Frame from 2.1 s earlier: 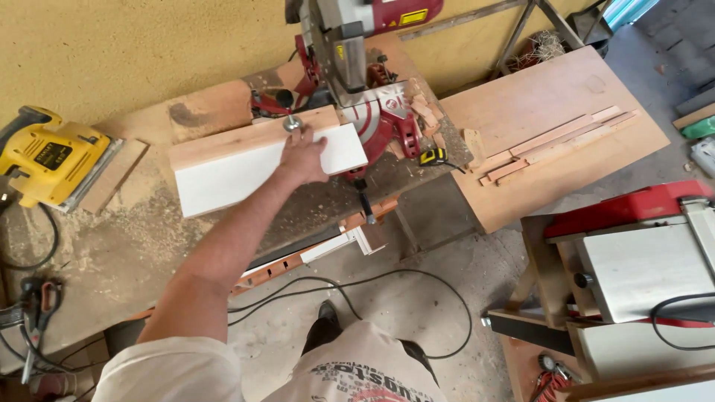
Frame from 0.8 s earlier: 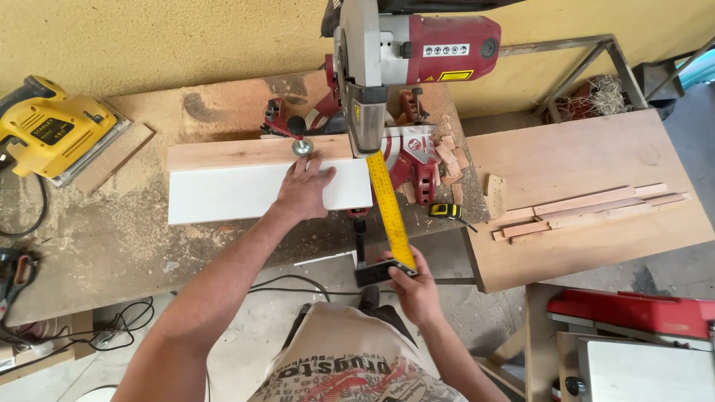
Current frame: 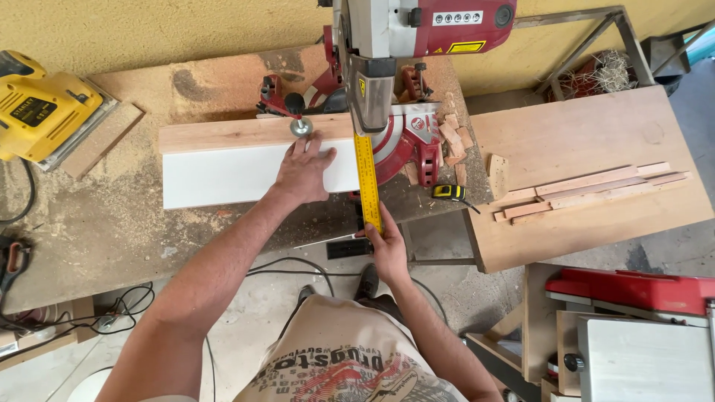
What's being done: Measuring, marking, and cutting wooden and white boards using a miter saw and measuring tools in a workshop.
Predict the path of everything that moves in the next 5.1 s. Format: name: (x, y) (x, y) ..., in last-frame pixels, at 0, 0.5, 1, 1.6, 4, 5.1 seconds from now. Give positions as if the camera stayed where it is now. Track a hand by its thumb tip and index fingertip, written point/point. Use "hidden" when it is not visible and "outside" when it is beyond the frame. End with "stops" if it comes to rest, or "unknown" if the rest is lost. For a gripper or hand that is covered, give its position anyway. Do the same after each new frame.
short white board: (263, 173) (263, 173) (263, 173) (263, 173) (261, 184) (219, 255)
yellow try square with black handle: (369, 195) (366, 188) (365, 188) (486, 241) hidden hidden
left hand: (320, 196)/(333, 156) (320, 196)/(331, 156) (318, 196)/(331, 156) (325, 190)/(333, 152) (313, 197)/(324, 162) (274, 261)/(285, 232)
right hand: (370, 225)/(381, 202) (366, 214)/(378, 191) (367, 213)/(378, 190) (474, 294)/(493, 267) outside (319, 245)/(316, 246)

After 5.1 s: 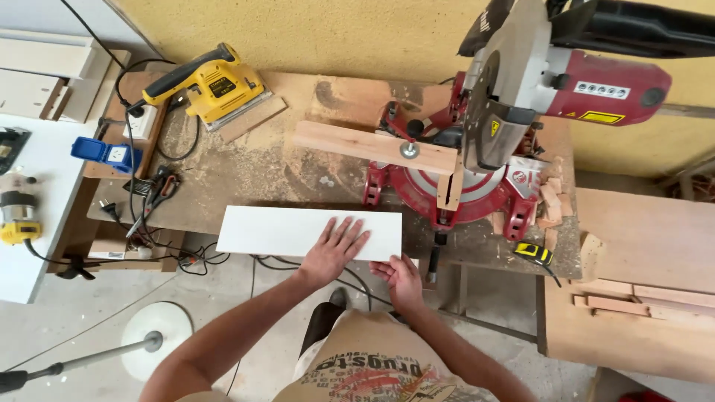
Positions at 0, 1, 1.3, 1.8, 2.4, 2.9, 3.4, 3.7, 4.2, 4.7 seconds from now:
left hand: (349, 256)/(368, 234) (365, 171)/(356, 128) (377, 165)/(373, 134) (376, 164)/(373, 136) (375, 164)/(372, 135) (377, 165)/(372, 137) (386, 124)/(381, 130) (379, 118)/(385, 132) (376, 116)/(383, 132) (388, 112)/(382, 120)
right hand: (391, 257)/(389, 256) (389, 122)/(418, 139) (405, 125)/(422, 133) (407, 139)/(404, 130) (410, 164)/(413, 132) (403, 136)/(400, 139) (417, 170)/(424, 149) (411, 171)/(421, 143) stops

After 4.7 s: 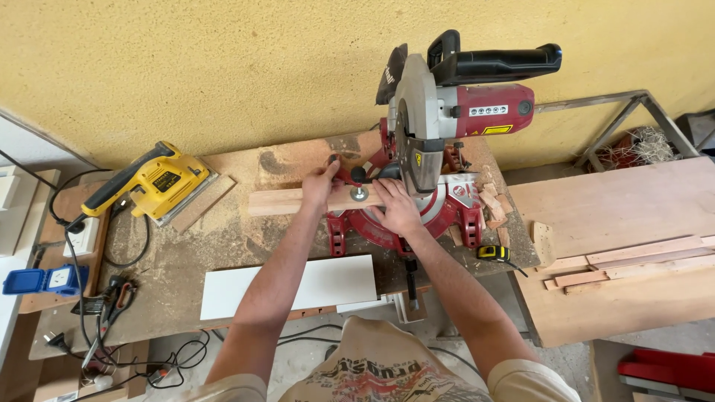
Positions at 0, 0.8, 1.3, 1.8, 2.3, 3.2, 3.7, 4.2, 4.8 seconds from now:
pale wooden plank: (324, 199) (323, 199) (324, 203) (373, 283) (484, 378) (260, 298) (257, 285) (264, 298) (268, 300)
left hand: (336, 163)/(333, 171) (339, 174)/(332, 175) (303, 218)/(301, 194) (364, 293)/(381, 268) outside/(411, 393) (203, 300)/(195, 296) (207, 293)/(199, 282) (208, 321)/(201, 293) (211, 321)/(203, 296)
right hand: (371, 209)/(374, 181) (370, 209)/(373, 181) (366, 217)/(379, 186) (413, 350)/(437, 319) outside (321, 308)/(320, 274) (331, 296)/(332, 263) (346, 309)/(340, 285) (350, 303)/(347, 289)

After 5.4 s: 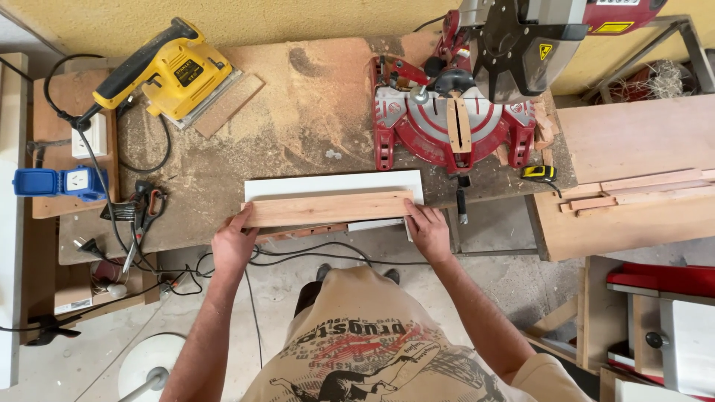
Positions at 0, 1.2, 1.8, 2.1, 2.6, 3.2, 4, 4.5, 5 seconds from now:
long white board: hidden outside outside outside outside outside outside outside (245, 221)
left hand: (257, 229)/(249, 205) (383, 295)/(387, 272) outside outside outside outside outside outside (130, 281)/(108, 284)
right hand: (406, 216)/(405, 202) (452, 318)/(433, 319) outside outside outside outside outside (479, 352)/(477, 345) (346, 156)/(358, 145)

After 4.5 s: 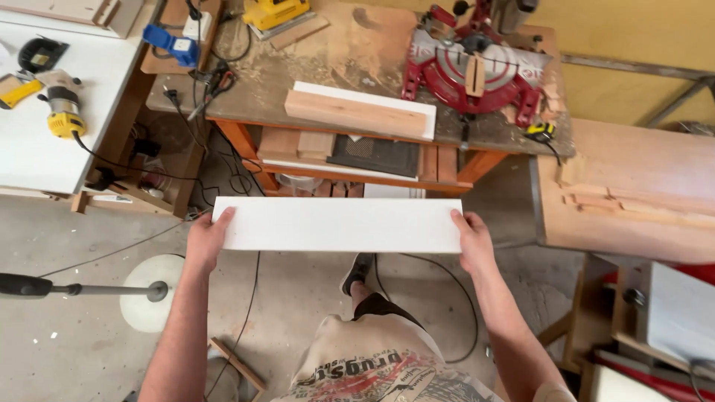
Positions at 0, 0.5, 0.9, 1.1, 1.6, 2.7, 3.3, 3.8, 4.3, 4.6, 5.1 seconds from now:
long white board: (337, 224) (293, 71) (281, 43) (278, 50) (282, 49) (292, 55) stops
yellow and black tape measure: (540, 132) (540, 132) (540, 132) (540, 132) (540, 132) (544, 131) (499, 146) (481, 147) (557, 145) (560, 131) (551, 135)
red pencil: hidden hidden hidden hidden hidden hidden hidden hidden (582, 143) (574, 172) (461, 131)
left hand: (239, 208)/(229, 219) (202, 82)/(184, 88) (219, 80)/(198, 78) (227, 88)/(210, 87) (233, 94)/(206, 86) (467, 125)/(454, 133) (520, 134)/(513, 136) (508, 134)/(493, 136) (567, 152)/(567, 120) (566, 147)/(569, 115) (305, 106)/(289, 103)
right hand: (452, 210)/(453, 215) (380, 53)/(391, 56) (344, 13)/(360, 12) (340, 13)/(354, 9) (339, 14)/(355, 6) (542, 144)/(552, 118) (545, 114)/(562, 94) (545, 107)/(547, 104) (582, 146)/(587, 143) (571, 168)/(564, 170) (458, 126)/(451, 128)

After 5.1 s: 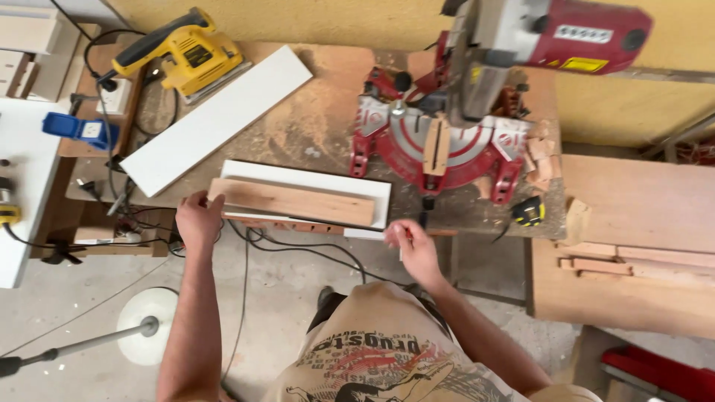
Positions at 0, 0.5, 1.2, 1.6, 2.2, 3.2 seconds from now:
red pencil: (402, 232) (377, 214) (381, 216) (370, 229) (380, 228) (377, 229)
left hand: (222, 199)/(205, 196) (222, 193)/(210, 191) (223, 195)/(211, 190) (220, 196)/(218, 181) (225, 206)/(229, 178) (225, 206)/(229, 180)
right hand: (398, 227)/(391, 226) (361, 214)/(376, 211) (365, 216)/(377, 214) (359, 222)/(362, 215) (369, 227)/(370, 217) (367, 227)/(366, 218)

